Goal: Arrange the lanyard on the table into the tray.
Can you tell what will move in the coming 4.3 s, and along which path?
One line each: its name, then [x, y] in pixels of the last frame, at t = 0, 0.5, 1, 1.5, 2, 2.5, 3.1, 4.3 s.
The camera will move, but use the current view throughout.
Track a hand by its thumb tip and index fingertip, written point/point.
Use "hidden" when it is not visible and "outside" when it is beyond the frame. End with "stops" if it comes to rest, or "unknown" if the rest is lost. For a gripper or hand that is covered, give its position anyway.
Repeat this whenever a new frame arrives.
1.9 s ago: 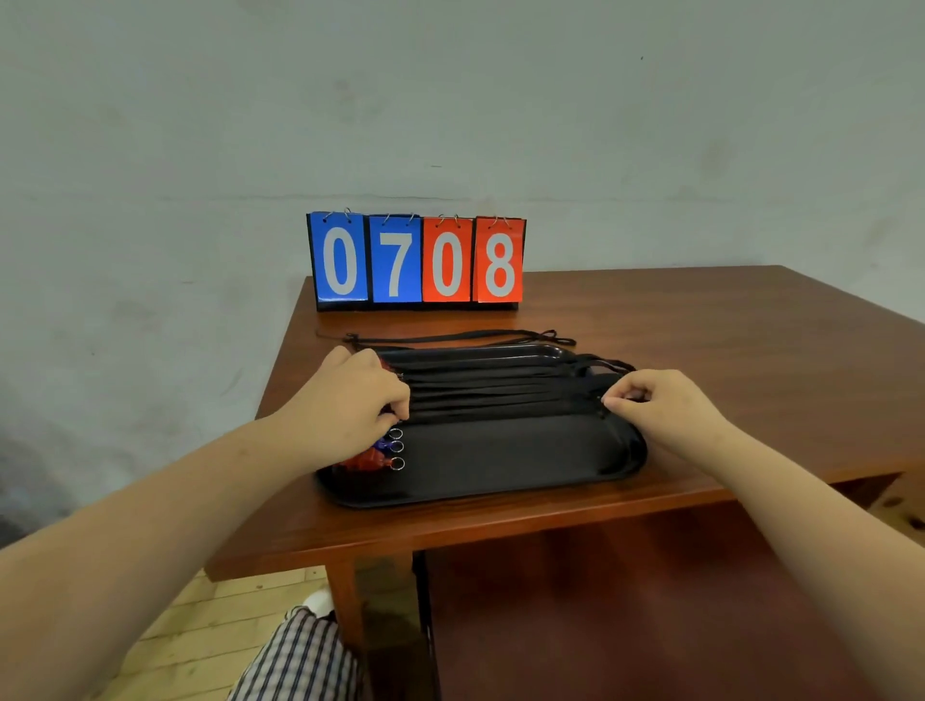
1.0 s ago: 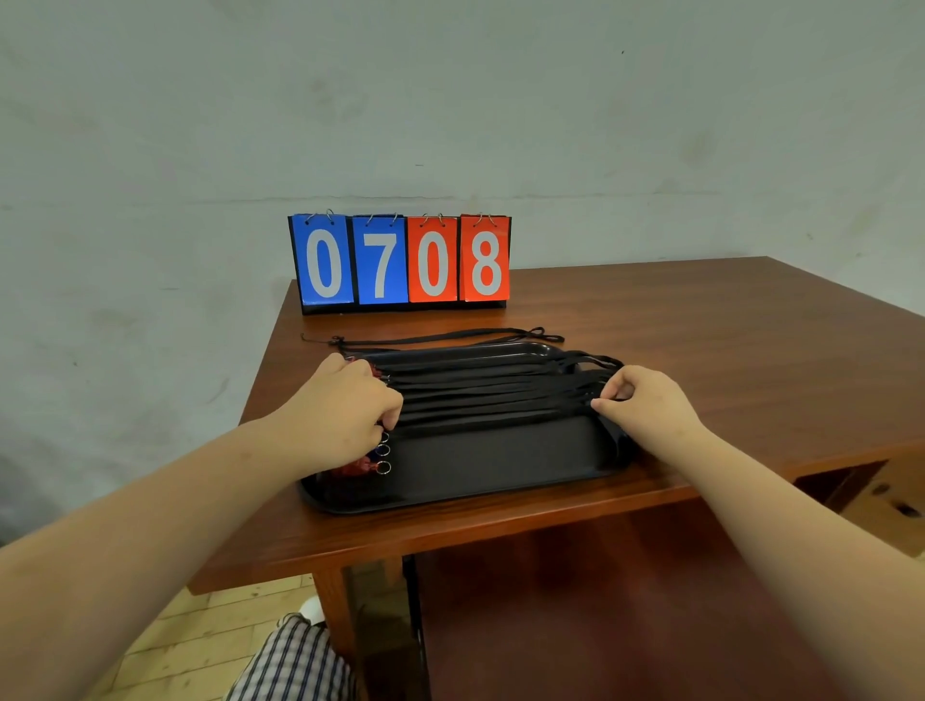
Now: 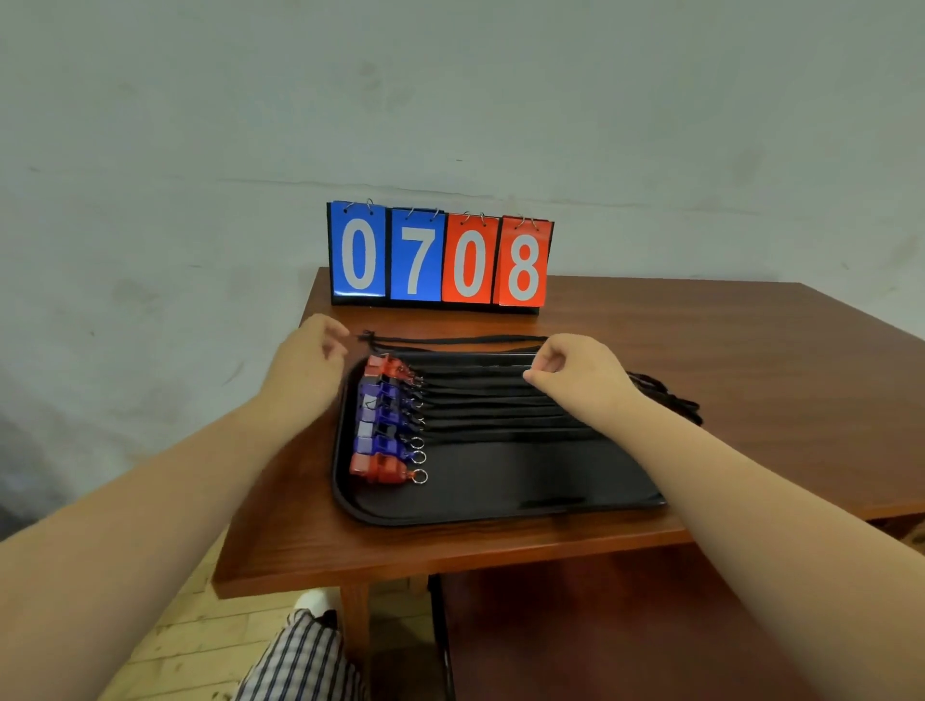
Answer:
black lanyard: [474, 338] [474, 338] [469, 335] [463, 335] [440, 304] [464, 324] [535, 430] [541, 449]
left hand: [341, 344]/[348, 333] [324, 364]/[336, 349] [320, 353]/[325, 324] [328, 340]/[341, 342] [322, 340]/[334, 344] [331, 357]/[335, 338] [416, 414]/[420, 411] [432, 430]/[437, 438]
right hand: [523, 370]/[532, 371] [385, 329]/[399, 338] [355, 325]/[359, 331] [349, 324]/[354, 329] [446, 291]/[451, 293] [526, 303]/[525, 314] [652, 426]/[642, 436] [663, 438]/[654, 436]

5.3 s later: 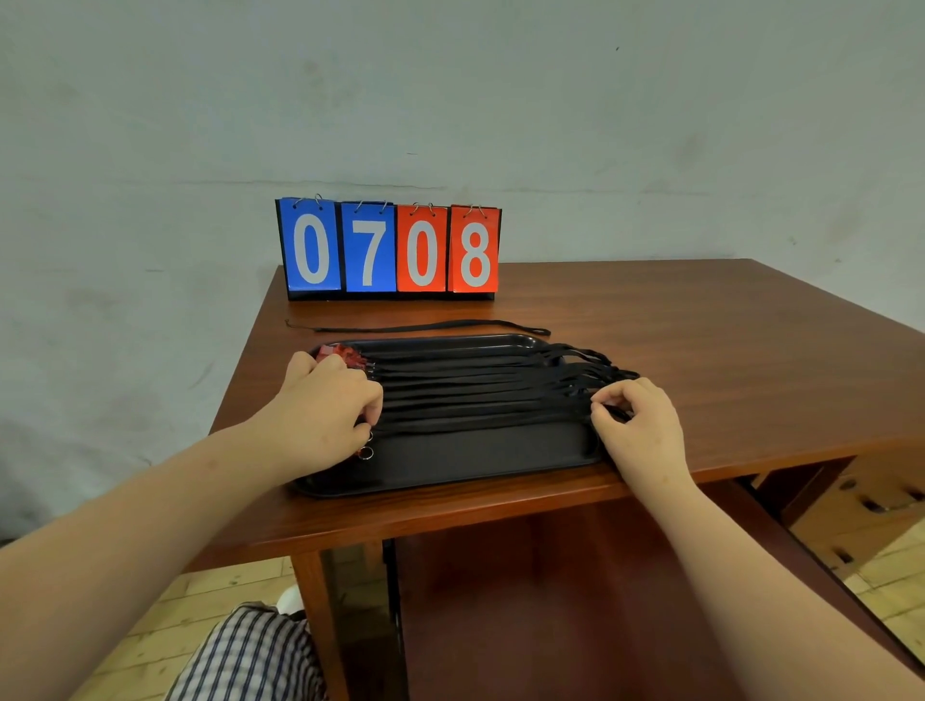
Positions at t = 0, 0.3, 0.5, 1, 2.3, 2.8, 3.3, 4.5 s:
black lanyard: [434, 325] [434, 325] [434, 325] [434, 325] [434, 325] [436, 322] [421, 238] [446, 382]
left hand: [373, 408]/[377, 417] [374, 407]/[372, 417] [379, 400]/[377, 409] [370, 378]/[372, 391] [284, 348]/[283, 354] [284, 344]/[286, 354] [264, 334]/[273, 343] [221, 415]/[225, 403]
right hand: [597, 408]/[591, 406] [597, 408]/[592, 403] [594, 404]/[596, 397] [581, 400]/[592, 399] [370, 334]/[380, 321] [376, 317]/[374, 321] [369, 206]/[367, 204] [431, 367]/[422, 369]

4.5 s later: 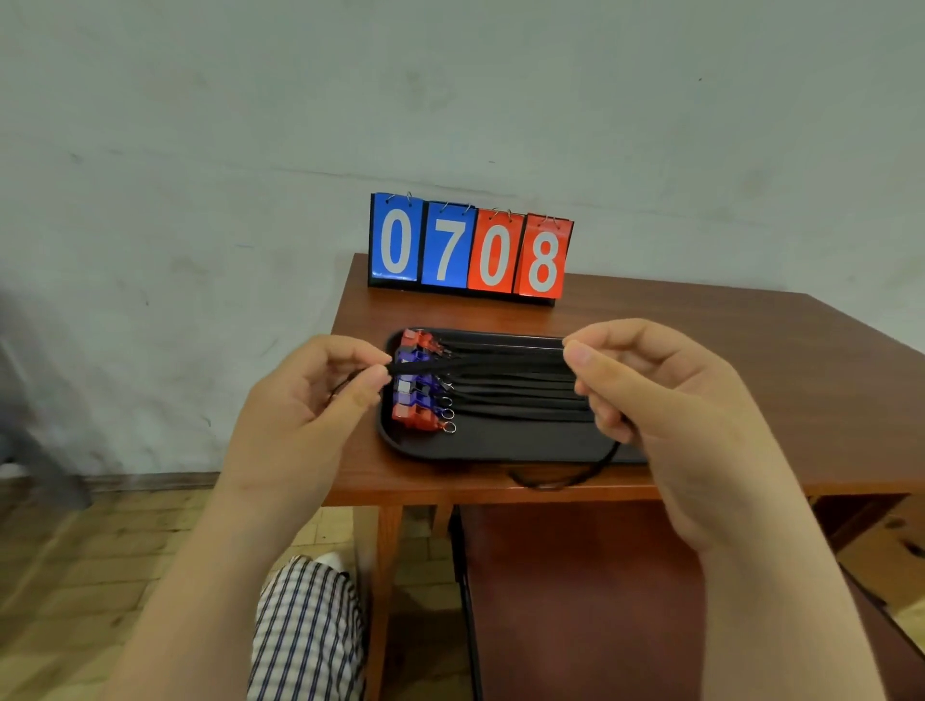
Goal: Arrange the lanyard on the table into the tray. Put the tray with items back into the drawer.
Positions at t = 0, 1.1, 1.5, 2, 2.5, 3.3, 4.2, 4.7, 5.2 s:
black lanyard: [556, 367] [546, 425] [551, 429] [551, 431] [556, 452] stops
black plastic tray: [509, 395] [509, 395] [509, 395] [509, 395] [509, 395] [515, 401] [514, 457] [546, 481] [662, 502]
left hand: [382, 370]/[391, 360] [435, 417]/[441, 406] [439, 419]/[448, 411] [435, 426]/[445, 418] [388, 394]/[394, 370] [373, 407]/[386, 396] [345, 485]/[369, 448] [370, 526]/[397, 476] [492, 478]/[492, 462]
right hand: [576, 348]/[567, 348] [669, 425]/[670, 420] [677, 418]/[670, 412] [681, 423]/[662, 406] [662, 430]/[672, 425] [668, 449]/[662, 438] [697, 540]/[693, 513] [760, 575]/[742, 545] outside

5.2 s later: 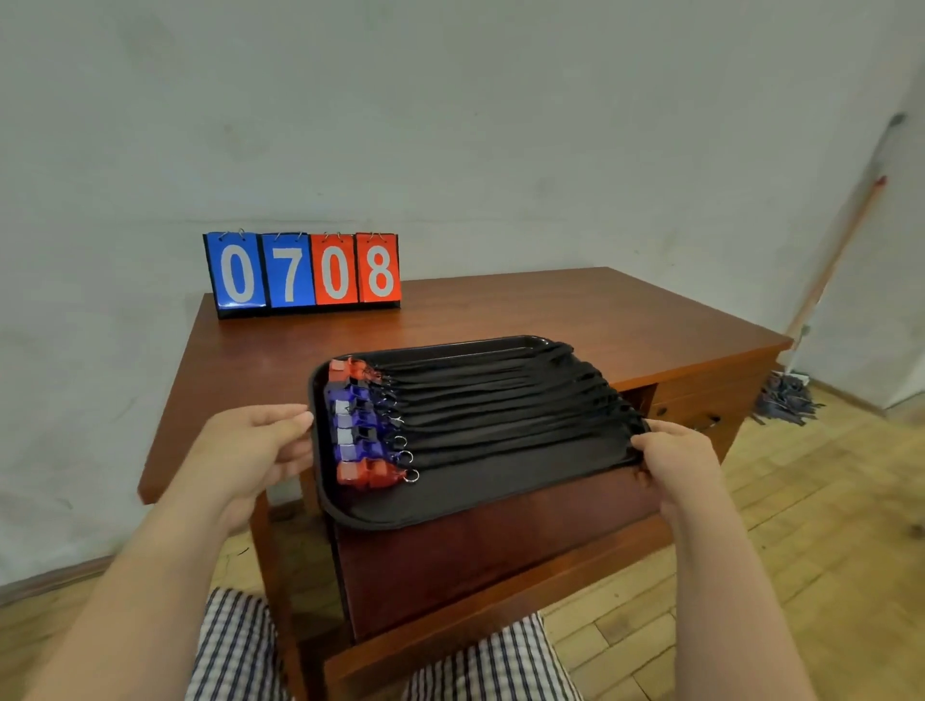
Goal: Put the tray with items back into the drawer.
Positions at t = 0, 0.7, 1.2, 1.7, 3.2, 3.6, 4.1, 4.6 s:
black plastic tray: [470, 423] [590, 511] [517, 498] [484, 501] [472, 486] [466, 464] [454, 441] [454, 441]
wooden sliding drawer: [499, 542] [499, 542] [499, 542] [499, 542] [483, 541] [478, 511] [475, 477] [462, 458]
left hand: [310, 422]/[314, 414] [452, 497]/[458, 510] [391, 501]/[393, 510] [358, 504]/[344, 505] [361, 494]/[349, 481] [376, 490]/[369, 481] [401, 497]/[393, 495] [376, 504]/[387, 484]
right hand: [638, 443]/[629, 424] [774, 538]/[752, 512] [667, 502]/[652, 475] [615, 493]/[611, 475] [608, 480]/[606, 482] [575, 461]/[581, 468] [519, 451]/[526, 454] [465, 456]/[477, 454]

